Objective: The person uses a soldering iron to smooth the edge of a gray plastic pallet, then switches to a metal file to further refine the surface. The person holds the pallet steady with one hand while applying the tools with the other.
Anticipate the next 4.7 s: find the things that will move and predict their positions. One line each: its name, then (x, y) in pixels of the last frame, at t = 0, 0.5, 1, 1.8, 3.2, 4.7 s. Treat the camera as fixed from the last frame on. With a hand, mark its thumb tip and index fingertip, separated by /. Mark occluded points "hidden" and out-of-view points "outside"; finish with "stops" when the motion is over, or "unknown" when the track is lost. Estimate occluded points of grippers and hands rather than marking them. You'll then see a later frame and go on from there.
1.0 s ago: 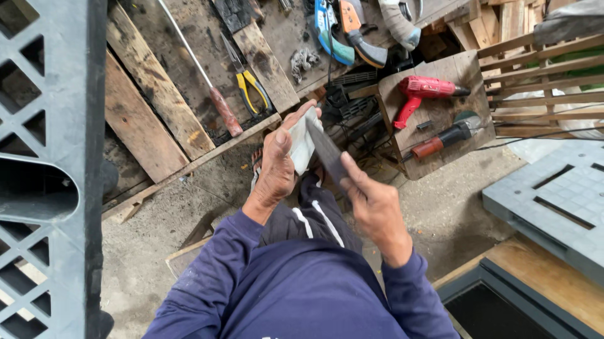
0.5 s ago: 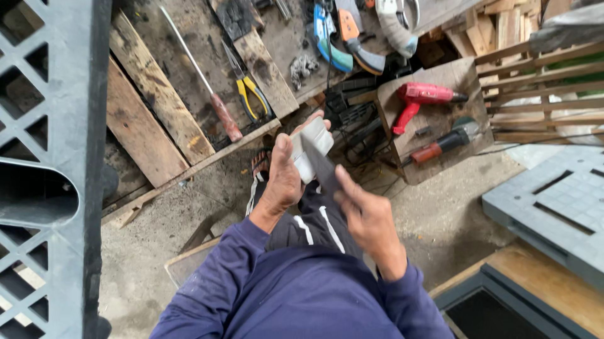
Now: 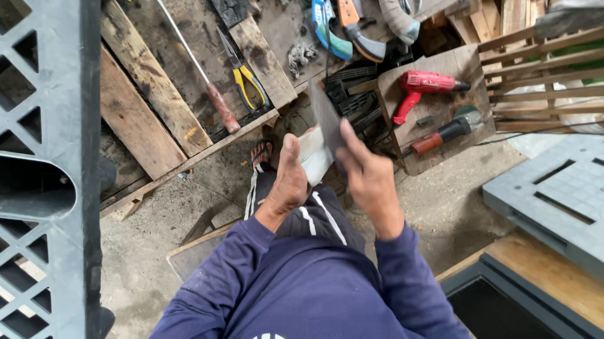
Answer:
metal file with red handle: (332, 132) (341, 126) (366, 159) (344, 201) (333, 171) (331, 187)
small whitish-gray plastic piece: (314, 155) (322, 160) (312, 136) (305, 139) (300, 148) (296, 148)
left hand: (285, 136)/(320, 124) (286, 145)/(330, 132) (269, 120)/(322, 109) (254, 124)/(320, 105) (253, 130)/(312, 111) (256, 138)/(305, 113)
right hand: (341, 167)/(344, 137) (347, 152)/(351, 123) (372, 177)/(358, 194) (353, 224)/(357, 191) (350, 206)/(345, 173) (350, 198)/(341, 165)

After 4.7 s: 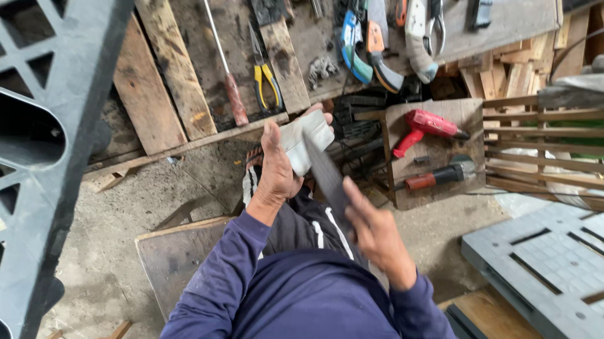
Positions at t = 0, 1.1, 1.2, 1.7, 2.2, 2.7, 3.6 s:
metal file with red handle: (331, 186) (323, 181) (328, 138) (323, 127) (326, 192) (330, 176) (324, 193)
left hand: (269, 121)/(320, 107) (261, 131)/(315, 120) (264, 130)/(314, 124) (260, 122)/(315, 116) (262, 121)/(313, 100) (265, 125)/(310, 101) (273, 131)/(309, 103)
right hand: (348, 201)/(346, 167) (337, 200)/(335, 165) (342, 171)/(342, 137) (336, 161)/(339, 127) (340, 217)/(341, 184) (342, 208)/(341, 176) (343, 209)/(342, 178)

